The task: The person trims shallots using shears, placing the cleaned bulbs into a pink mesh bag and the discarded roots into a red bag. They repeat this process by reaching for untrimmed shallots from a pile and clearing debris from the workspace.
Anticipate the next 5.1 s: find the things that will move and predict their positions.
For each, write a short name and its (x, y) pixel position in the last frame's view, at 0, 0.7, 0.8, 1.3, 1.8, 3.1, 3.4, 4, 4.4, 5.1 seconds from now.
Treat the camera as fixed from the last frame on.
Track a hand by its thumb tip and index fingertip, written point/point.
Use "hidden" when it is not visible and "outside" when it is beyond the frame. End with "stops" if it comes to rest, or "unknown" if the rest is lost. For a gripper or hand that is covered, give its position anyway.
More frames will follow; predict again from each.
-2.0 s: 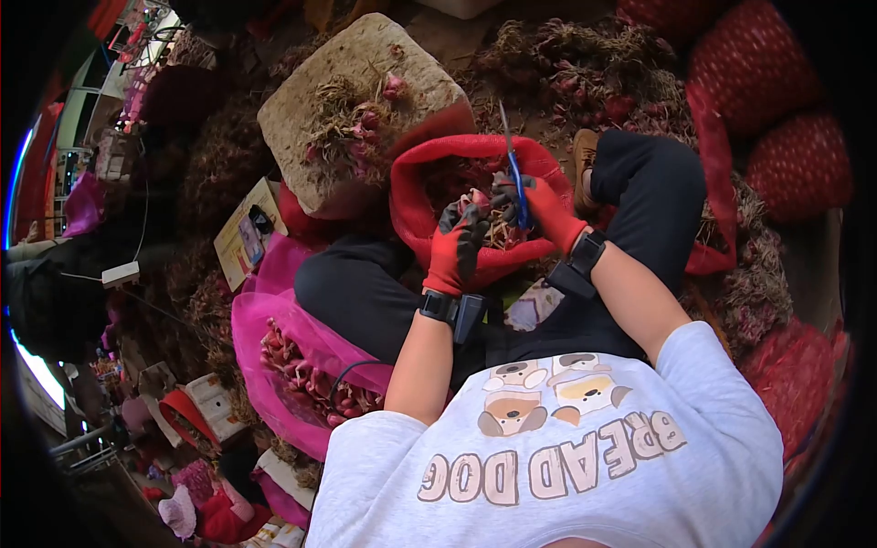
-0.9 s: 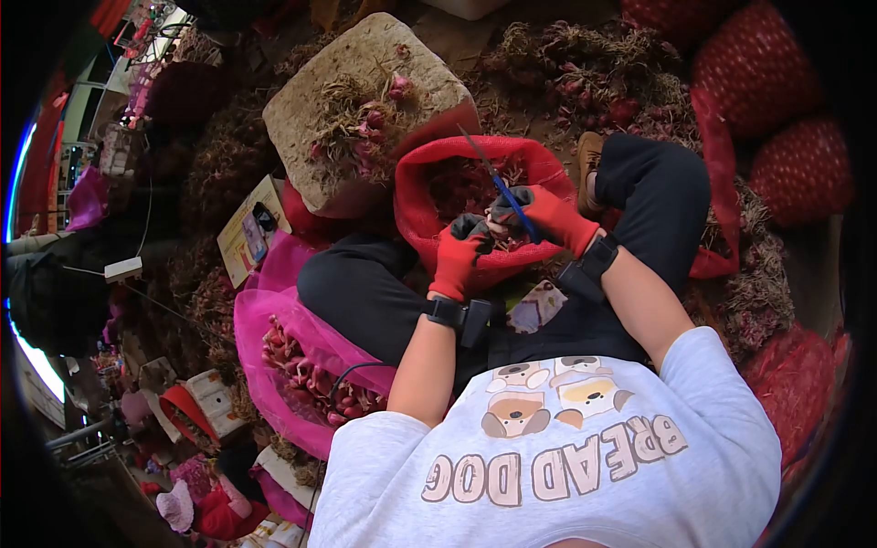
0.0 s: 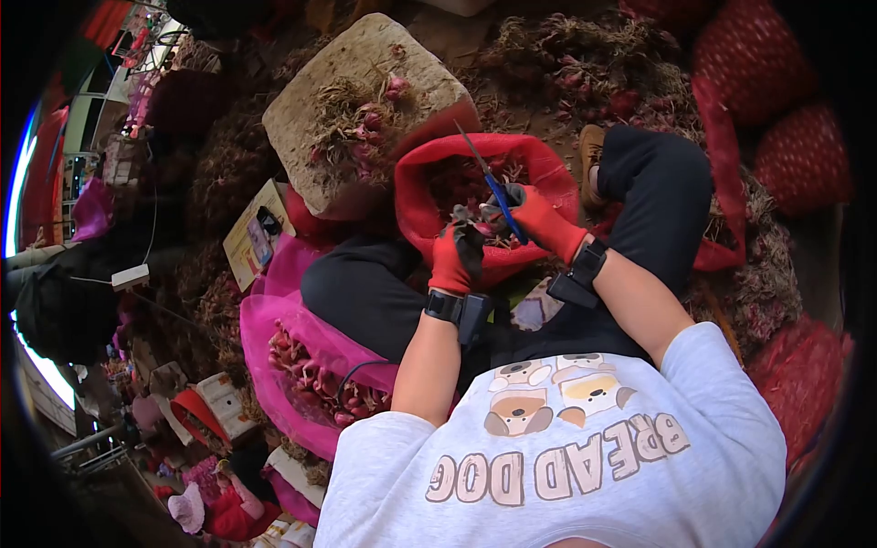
blue-handled shears: (493, 185) (506, 179) (507, 178) (509, 178) (500, 177) (496, 190) (494, 215) (496, 191) (485, 196) (508, 175)
small purple shallot: (465, 218) (489, 210) (492, 211) (496, 217) (495, 204) (457, 199) (432, 196) (474, 206) (482, 216) (482, 203)
left hand: (479, 229)/(479, 225) (484, 225)/(482, 208) (486, 225)/(483, 207) (497, 240)/(495, 224) (485, 221)/(479, 195) (466, 214)/(451, 191) (448, 211)/(429, 192) (484, 226)/(470, 200) (500, 243)/(482, 212) (496, 241)/(501, 227)
right hand: (490, 213)/(490, 209) (502, 203)/(495, 206) (507, 197)/(496, 202) (510, 197)/(501, 201) (504, 200)/(494, 202) (504, 208)/(509, 195) (512, 231)/(522, 214) (505, 213)/(506, 194) (511, 216)/(512, 196) (502, 199)/(501, 205)

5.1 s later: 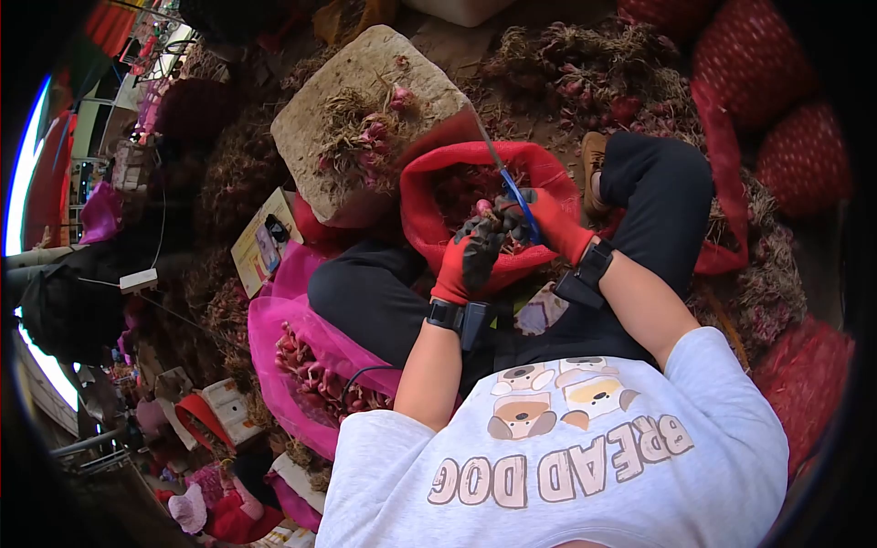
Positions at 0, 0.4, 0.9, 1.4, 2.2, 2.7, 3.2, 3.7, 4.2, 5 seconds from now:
blue-handled shears: (508, 181) (498, 203) (485, 198) (491, 216) (496, 223) (505, 209) (525, 192) (515, 124) (499, 157) (503, 180)
small purple shallot: (484, 208) (480, 210) (446, 210) (429, 209) (304, 381) hidden hidden hidden hidden hidden
plump pink shallot with dry stem: (400, 99) (400, 99) (400, 99) (400, 99) (400, 99) (400, 99) (399, 98) (454, 156) (478, 215) (478, 218)
left hand: (498, 245)/(503, 232) (484, 226)/(492, 216) (429, 216)/(438, 208) (416, 218)/(426, 210) (291, 392)/(291, 382) (299, 205)/(306, 202) (424, 104)/(397, 93) (437, 150)/(456, 139) (484, 236)/(490, 220) (483, 228)/(480, 208)
right hand: (503, 204)/(502, 210) (495, 216)/(492, 216) (493, 224)/(505, 197) (517, 233)/(520, 209) (511, 243)/(521, 215) (536, 212)/(530, 190) (548, 199)/(549, 186) (525, 143)/(538, 134) (496, 190)/(484, 188) (500, 211)/(495, 196)

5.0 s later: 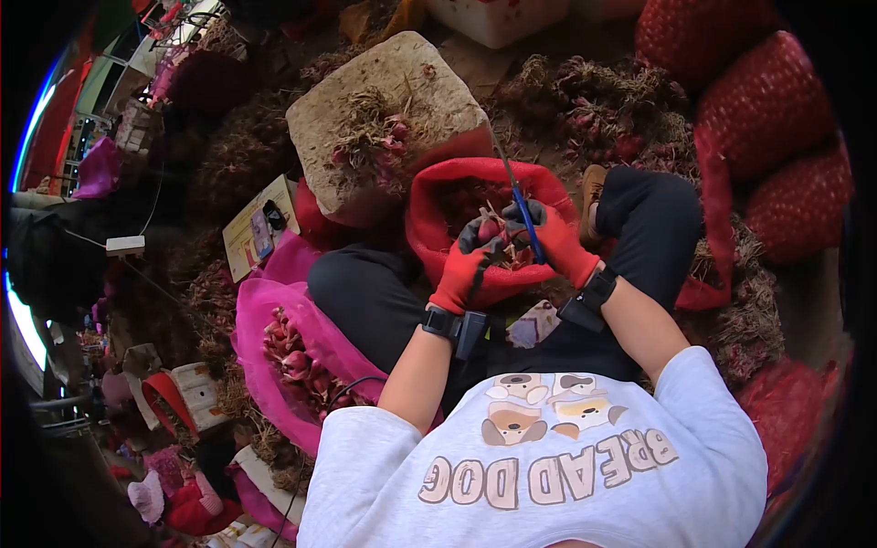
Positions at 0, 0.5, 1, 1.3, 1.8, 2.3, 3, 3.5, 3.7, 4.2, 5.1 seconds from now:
blue-handled shears: (518, 196) (529, 194) (518, 200) (519, 199) (521, 208) (517, 238) (526, 240) (528, 246) (528, 248) (531, 246) (531, 210)
plump pink shallot with dry stem: (489, 229) (479, 224) (482, 221) (496, 220) (476, 227) (476, 214) (481, 225) (475, 235) (476, 238) (479, 236) (515, 240)
left hand: (492, 239)/(492, 220) (482, 241)/(486, 219) (471, 239)/(482, 221) (496, 245)/(493, 226) (460, 230)/(466, 216) (481, 223)/(477, 200) (468, 221)/(473, 205) (465, 222)/(479, 208) (469, 226)/(482, 214) (473, 226)/(482, 214) (509, 242)/(516, 227)
right hand: (512, 224)/(507, 210) (523, 221)/(514, 214) (513, 222)/(508, 216) (516, 219)/(510, 217) (520, 224)/(519, 222) (524, 268)/(545, 243) (528, 264)/(544, 254) (540, 270)/(555, 252) (550, 275)/(558, 254) (543, 270)/(558, 253) (525, 234)/(527, 219)

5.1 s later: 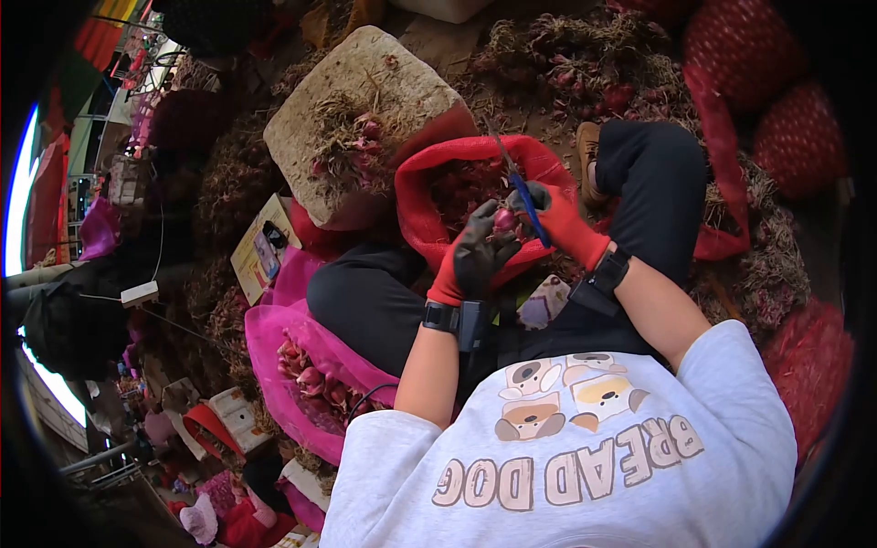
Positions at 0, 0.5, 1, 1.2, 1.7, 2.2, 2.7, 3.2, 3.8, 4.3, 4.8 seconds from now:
blue-handled shears: (518, 185) (495, 202) (516, 214) (514, 216) (519, 226) (517, 222) (519, 218) (522, 223) (523, 222) (520, 180) (521, 180)
plump pink shallot with dry stem: (504, 221) (495, 222) (445, 208) (455, 211) (464, 215) (459, 211) (455, 207) (461, 213) (462, 211) (508, 221) (513, 219)
left hand: (496, 225)/(502, 207) (499, 230)/(503, 207) (425, 207)/(440, 196) (433, 214)/(449, 198) (453, 217)/(461, 202) (443, 217)/(449, 200) (458, 210)/(451, 193) (443, 209)/(449, 192) (445, 210)/(448, 191) (494, 218)/(479, 191) (504, 246)/(506, 229)
right hand: (515, 212)/(517, 195) (502, 227)/(501, 209) (525, 235)/(540, 212) (525, 237)/(540, 218) (526, 245)/(538, 235) (526, 241)/(545, 225) (527, 235)/(546, 218) (529, 239)/(548, 231) (530, 237)/(546, 226) (521, 203)/(513, 207) (519, 202)/(514, 205)

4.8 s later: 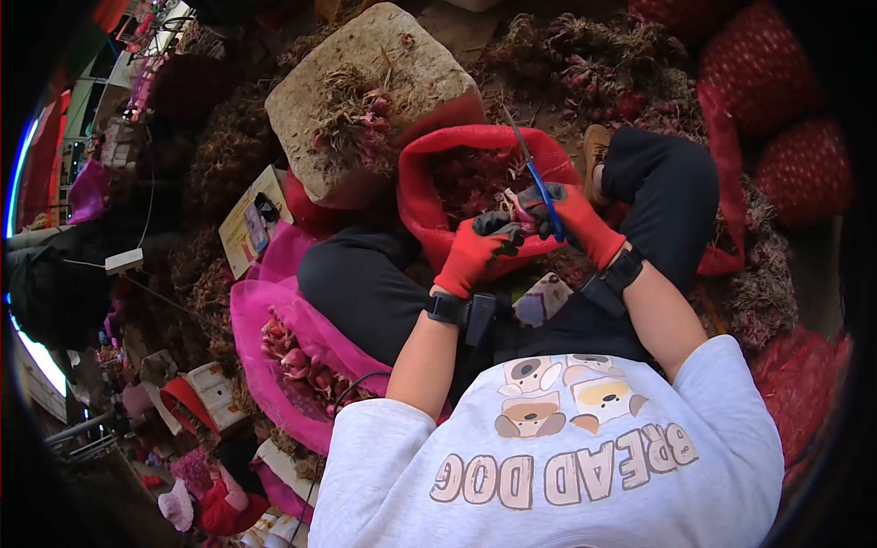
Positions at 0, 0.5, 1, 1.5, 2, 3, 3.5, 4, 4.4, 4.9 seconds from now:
blue-handled shears: (534, 174) (536, 176) (522, 189) (534, 185) (510, 197) (516, 200) (510, 201) (523, 182) (544, 172) (538, 170)
plump pink shallot with dry stem: (522, 212) (522, 215) (519, 227) (520, 209) (516, 231) (527, 240) (524, 251) (526, 223) (537, 203) (529, 206)
left hand: (509, 239)/(513, 221) (509, 228)/(510, 220) (503, 222)/(501, 212) (517, 230)/(519, 215) (515, 246)/(514, 237) (513, 262)/(517, 243) (507, 262)/(514, 249) (513, 250)/(512, 234) (538, 259)/(530, 241) (526, 240)/(514, 223)
right hand: (531, 196)/(524, 198) (535, 199)/(522, 198) (526, 214)/(526, 220) (521, 210)/(519, 202) (515, 232)/(515, 219) (524, 223)/(524, 226) (521, 237)/(511, 226) (526, 210)/(520, 208) (538, 192)/(531, 191) (532, 195)/(527, 191)

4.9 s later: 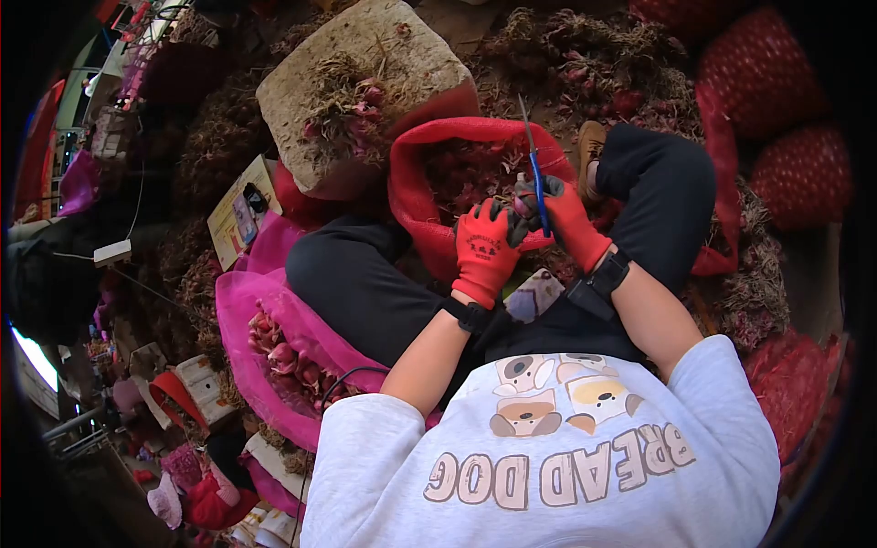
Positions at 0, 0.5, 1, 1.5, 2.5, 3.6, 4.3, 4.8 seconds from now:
blue-handled shears: (534, 164) (554, 163) (531, 167) (507, 205) (511, 219) (535, 152) (503, 127) (493, 137)
plump pink shallot with dry stem: (523, 200) (527, 194) (514, 201) (456, 200) (452, 195) (477, 201) (254, 370) hidden
left hand: (520, 235)/(508, 218) (520, 248)/(524, 233) (499, 208)/(510, 191) (430, 189)/(453, 197) (432, 185)/(446, 186) (492, 214)/(466, 176) (265, 374)/(245, 359) (247, 357)/(233, 353)
right hand: (527, 189)/(522, 185) (543, 175)/(531, 171) (537, 181)/(518, 186) (519, 234)/(530, 209) (531, 247)/(539, 225) (530, 186)/(522, 175) (509, 143)/(502, 138) (500, 160)/(502, 150)

